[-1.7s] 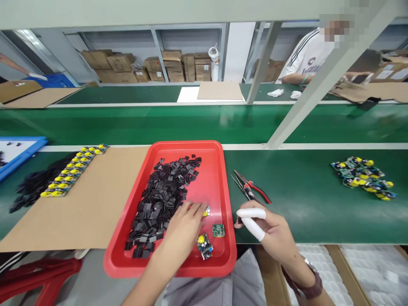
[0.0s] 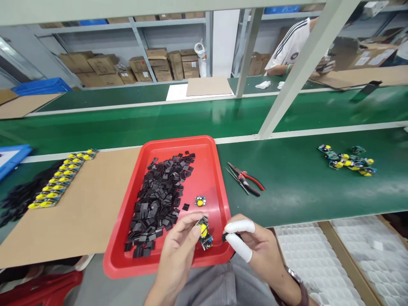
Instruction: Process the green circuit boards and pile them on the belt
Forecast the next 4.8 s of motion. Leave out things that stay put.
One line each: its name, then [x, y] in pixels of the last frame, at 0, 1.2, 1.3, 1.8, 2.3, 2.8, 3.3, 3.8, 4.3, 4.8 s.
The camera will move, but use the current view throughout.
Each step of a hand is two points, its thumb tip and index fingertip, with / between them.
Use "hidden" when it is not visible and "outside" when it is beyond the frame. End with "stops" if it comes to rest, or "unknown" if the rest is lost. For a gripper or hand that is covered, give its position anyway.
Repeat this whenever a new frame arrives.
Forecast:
green circuit board with yellow part: [203, 229] [212, 234] [215, 237] [217, 240] [218, 240] [222, 243] [235, 210] [311, 163] stops
small black plastic piece: [186, 207] [186, 207] [186, 207] [186, 207] [186, 207] [186, 207] [186, 207] [186, 207] [202, 205] [226, 204]
left hand: [198, 227]/[200, 215] [211, 242]/[211, 222] [214, 248]/[217, 227] [220, 251]/[221, 234] [222, 250]/[222, 228] [216, 248]/[225, 233] [213, 238]/[223, 233] [199, 247]/[198, 229] [206, 250]/[208, 240] [193, 216]/[209, 201]
right hand: [229, 237]/[226, 233] [227, 237]/[226, 234] [226, 238]/[225, 236] [228, 241]/[226, 240] [227, 241]/[225, 234] [227, 250]/[222, 234] [242, 214]/[240, 206] [279, 165]/[277, 159] [184, 208]/[186, 209] [233, 206]/[223, 200]

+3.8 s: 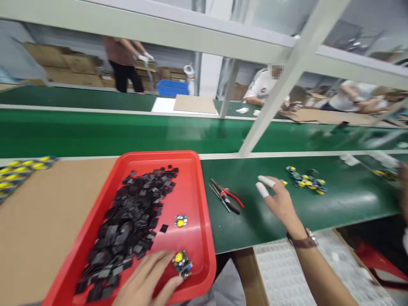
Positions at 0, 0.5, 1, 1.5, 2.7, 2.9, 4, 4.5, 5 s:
green circuit board with yellow part: [181, 221] [180, 222] [178, 223] [205, 252] [202, 268] [201, 266] [230, 221] [284, 181] [288, 173]
small black plastic piece: [164, 228] [183, 227] [209, 225] [220, 253] [204, 260] [203, 255] hidden hidden hidden
left hand: [177, 280]/[177, 256] [184, 282]/[188, 269] [172, 241]/[191, 222] [199, 258]/[197, 240] [201, 277]/[204, 260] [197, 272]/[201, 254] [193, 268]/[200, 251] unknown
right hand: [257, 184]/[255, 178] [163, 232]/[164, 232] [216, 227]/[206, 221] [223, 259]/[221, 251] [206, 265]/[208, 263] [209, 261]/[205, 253] [236, 222]/[235, 219] [281, 173]/[281, 173] [222, 205]/[215, 195]

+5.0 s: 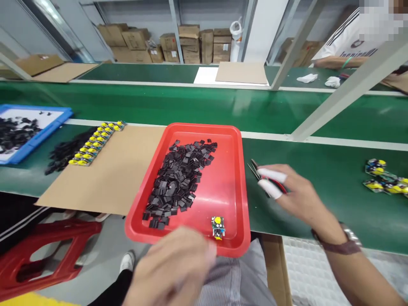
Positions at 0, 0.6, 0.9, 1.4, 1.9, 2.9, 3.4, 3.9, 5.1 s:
green circuit board with yellow part: [218, 223] [218, 223] [218, 223] [218, 223] [224, 208] [216, 228] [221, 226] [227, 227] [228, 230]
small black plastic piece: hidden [190, 190] [208, 191] [243, 214] [259, 209] [233, 224] [236, 225] [236, 228] [233, 225]
right hand: [266, 184]/[260, 172] [198, 191]/[196, 194] [214, 193]/[210, 192] [251, 220]/[247, 218] [263, 214]/[261, 206] [241, 235]/[237, 229] [241, 231]/[238, 220] [241, 235]/[240, 231] [239, 233]/[235, 230]

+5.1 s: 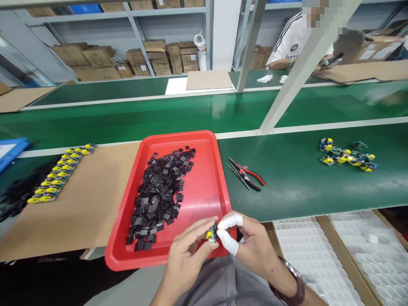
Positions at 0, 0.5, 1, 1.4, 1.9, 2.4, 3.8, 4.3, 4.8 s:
green circuit board with yellow part: [212, 234] [211, 232] [212, 232] [211, 230] [211, 231] [205, 233] [189, 229] [191, 231] [192, 235]
left hand: [214, 242]/[216, 223] [212, 239]/[215, 219] [213, 239]/[214, 220] [212, 238]/[214, 218] [211, 238]/[213, 219] [209, 241]/[207, 220] [192, 235]/[190, 217] [194, 236]/[193, 218] [194, 239]/[194, 222]
right hand: [222, 234]/[217, 232] [220, 229]/[215, 229] [220, 230]/[213, 230] [219, 228]/[212, 227] [219, 227]/[212, 230] [211, 233]/[201, 229] [199, 226]/[193, 232] [202, 228]/[198, 238] [201, 230]/[193, 237]

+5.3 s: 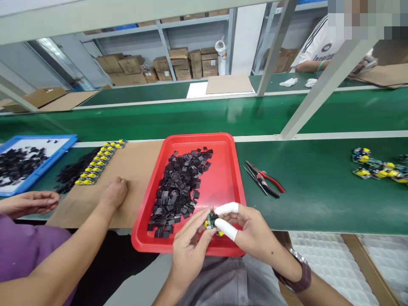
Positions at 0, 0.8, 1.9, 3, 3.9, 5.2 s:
green circuit board with yellow part: [210, 221] [210, 220] [203, 225] [178, 233] stops
small black plastic piece: [215, 216] [213, 215] [214, 213] [146, 172] [140, 173] [123, 174]
left hand: [213, 229]/[212, 211] [213, 227]/[213, 209] [215, 225]/[212, 216] [144, 176]/[146, 174] [136, 172]/[139, 169] [123, 175]/[130, 176]
right hand: [218, 221]/[213, 215] [216, 217]/[213, 220] [215, 214]/[215, 210] [140, 170]/[146, 170] [138, 175]/[135, 174] [115, 175]/[123, 176]

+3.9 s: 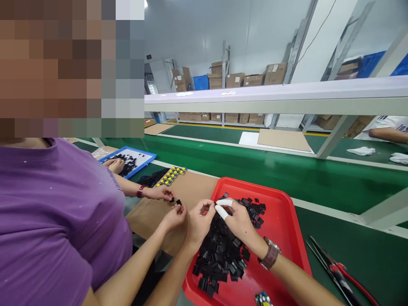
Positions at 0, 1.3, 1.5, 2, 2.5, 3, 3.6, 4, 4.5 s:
small black plastic piece: [215, 205] [209, 203] [208, 199] [206, 199] [212, 201] [221, 205] [221, 205] [218, 204] [218, 202]
left hand: [211, 202]/[211, 199] [210, 204]/[209, 205] [206, 196]/[207, 199] [202, 193]/[203, 193] unknown
right hand: [217, 207]/[213, 205] [209, 204]/[207, 204] [206, 202]/[206, 203] [208, 208]/[205, 208] [218, 189]/[216, 184] [224, 206]/[220, 204] [225, 206]/[221, 205] [221, 205]/[216, 204] [220, 204]/[216, 201]

